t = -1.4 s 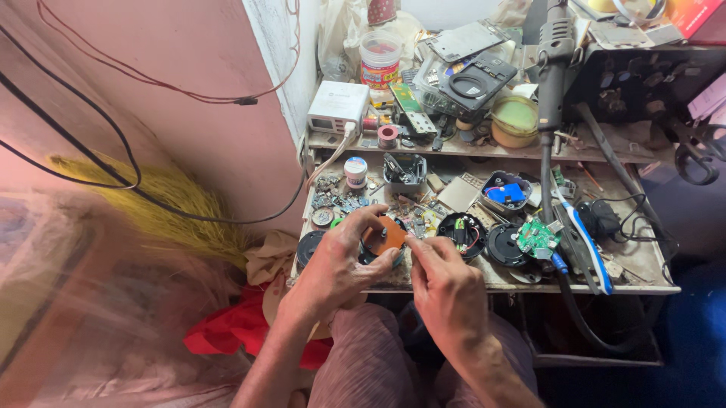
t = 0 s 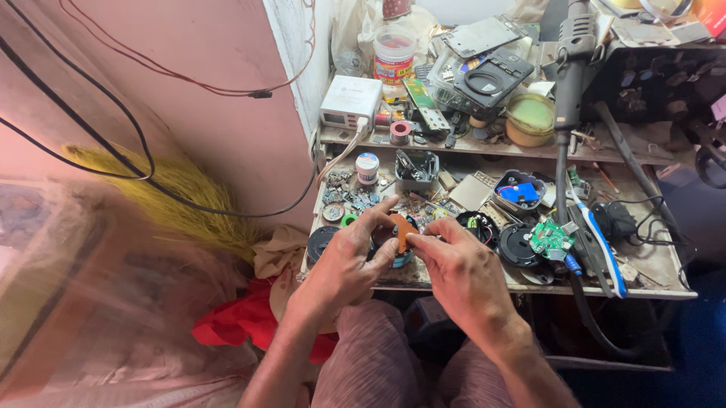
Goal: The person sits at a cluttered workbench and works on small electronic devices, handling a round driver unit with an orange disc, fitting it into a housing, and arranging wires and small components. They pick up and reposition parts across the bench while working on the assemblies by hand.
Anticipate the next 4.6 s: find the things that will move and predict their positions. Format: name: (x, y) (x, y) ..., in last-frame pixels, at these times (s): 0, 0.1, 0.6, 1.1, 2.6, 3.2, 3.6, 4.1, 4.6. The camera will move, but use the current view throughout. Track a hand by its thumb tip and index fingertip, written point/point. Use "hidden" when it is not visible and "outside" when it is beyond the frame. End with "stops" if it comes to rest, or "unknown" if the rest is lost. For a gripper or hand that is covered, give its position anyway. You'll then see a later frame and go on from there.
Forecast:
left hand: (397, 243)/(393, 196) (397, 244)/(393, 197) (396, 243)/(394, 200) (396, 243)/(394, 210) (395, 245)/(395, 198) (394, 246)/(396, 208) (395, 245)/(397, 220) (394, 246)/(398, 218) (386, 241)/(384, 209)
right hand: (418, 251)/(412, 236) (418, 252)/(411, 236) (411, 255)/(411, 238) (415, 252)/(410, 238) (420, 235)/(416, 229) (432, 236)/(418, 228) (439, 235)/(429, 225) (431, 243)/(411, 233) (429, 242)/(408, 232)

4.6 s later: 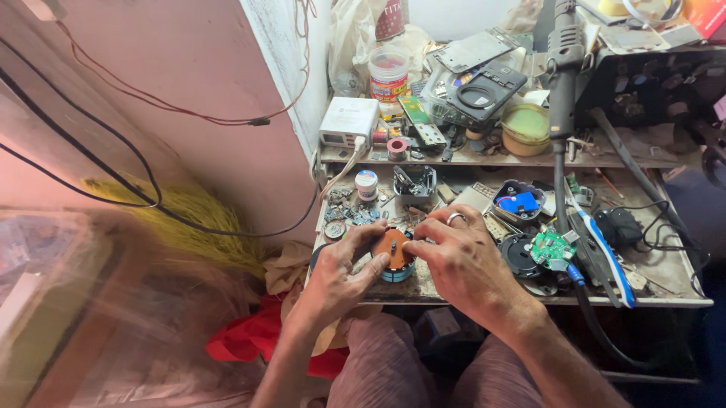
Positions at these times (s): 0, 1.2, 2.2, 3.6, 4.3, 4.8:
left hand: (385, 257)/(382, 226) (389, 257)/(381, 231) (377, 265)/(380, 252) (389, 286)/(384, 253) (380, 288)/(395, 252) (391, 283)/(400, 252)
right hand: (428, 257)/(406, 248) (423, 263)/(402, 249) (416, 266)/(403, 251) (408, 261)/(416, 247) (430, 249)/(411, 247) (436, 264)/(423, 250)

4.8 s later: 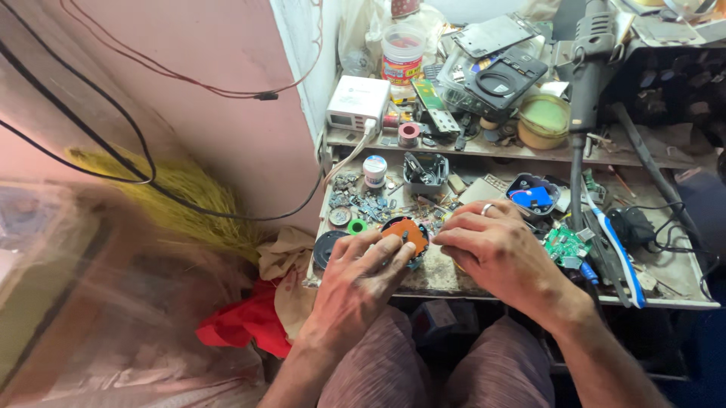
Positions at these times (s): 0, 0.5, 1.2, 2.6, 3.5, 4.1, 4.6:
left hand: (401, 275)/(412, 243) (395, 276)/(420, 237) (393, 274)/(416, 237) (397, 272)/(405, 240) (391, 271)/(399, 247) (388, 255)/(369, 206) (376, 257)/(360, 215)
right hand: (448, 257)/(435, 242) (437, 257)/(431, 239) (433, 255)/(433, 242) (432, 284)/(431, 261) (429, 269)/(434, 243) (405, 249)/(408, 227) (397, 250)/(401, 235)

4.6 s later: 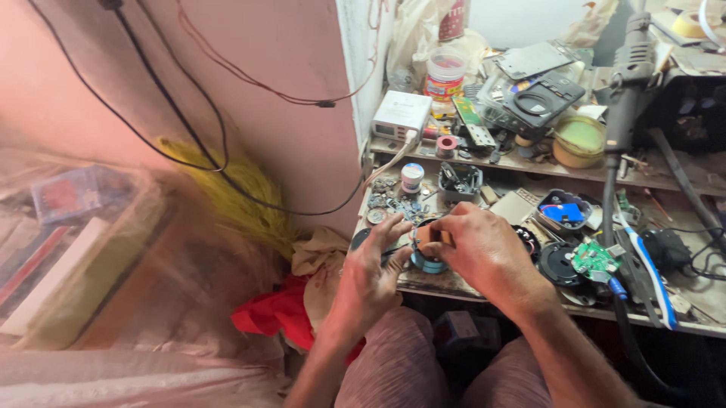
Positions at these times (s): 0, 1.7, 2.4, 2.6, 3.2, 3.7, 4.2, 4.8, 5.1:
red keypad mobile phone: hidden hidden (364, 260) (490, 188) (602, 227) (577, 227) stops
left hand: (409, 252)/(398, 212) outside (344, 262)/(351, 240) (443, 209)/(447, 184) (592, 187)/(586, 185) (567, 214)/(563, 208) (439, 218)/(446, 198) (421, 257)/(426, 244) (428, 255)/(430, 239)
right hand: (428, 250)/(432, 237) (427, 248)/(432, 226) (428, 250)/(428, 234) (427, 260)/(425, 238) (426, 254)/(431, 239) (424, 252)/(428, 233) (423, 256)/(433, 245) (470, 249)/(469, 225) (451, 280)/(464, 246)

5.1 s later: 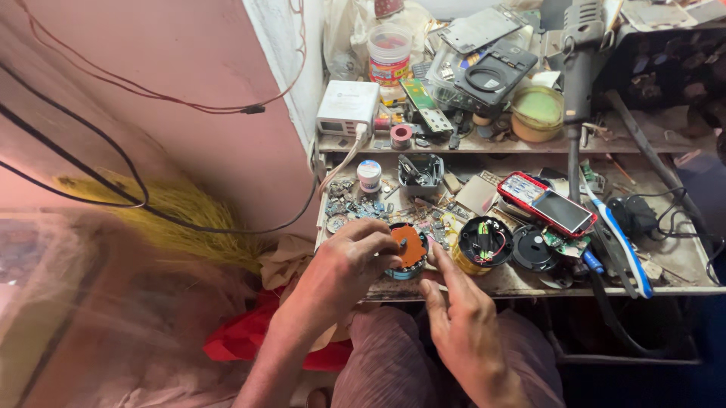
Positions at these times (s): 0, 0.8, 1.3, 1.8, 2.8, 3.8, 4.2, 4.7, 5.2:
left hand: (398, 262)/(397, 245) (396, 266)/(406, 232) (397, 267)/(407, 232) (397, 261)/(408, 231) (362, 234)/(395, 212) (380, 249)/(397, 235) (382, 249)/(398, 236) (383, 248)/(402, 235) (393, 250)/(409, 237)
right hand: (426, 283)/(434, 243) (427, 267)/(428, 254) (427, 269)/(430, 253) (430, 273)/(431, 251) (498, 297)/(507, 289) (520, 227)/(498, 211) (535, 227)/(523, 210) (503, 263)/(500, 246) (443, 297)/(448, 274)

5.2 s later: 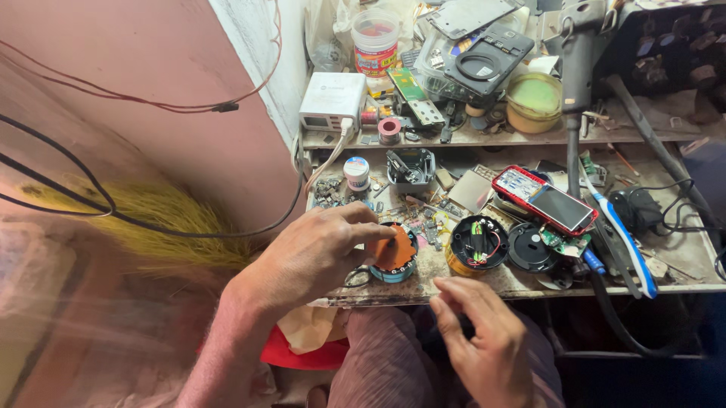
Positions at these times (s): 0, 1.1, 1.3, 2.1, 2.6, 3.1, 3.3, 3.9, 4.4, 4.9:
left hand: (377, 255)/(394, 240) (384, 259)/(397, 235) (383, 260)/(397, 236) (388, 251)/(397, 232) (382, 275)/(396, 233) (398, 286)/(386, 238) (403, 277)/(383, 231) (392, 270)/(385, 228) stops
right hand: (433, 301)/(438, 277) (404, 286)/(420, 255) (405, 285)/(420, 255) (408, 281)/(420, 254) (408, 280)/(421, 254) (407, 281)/(422, 241) (408, 278)/(424, 239) (405, 277)/(418, 240) stops

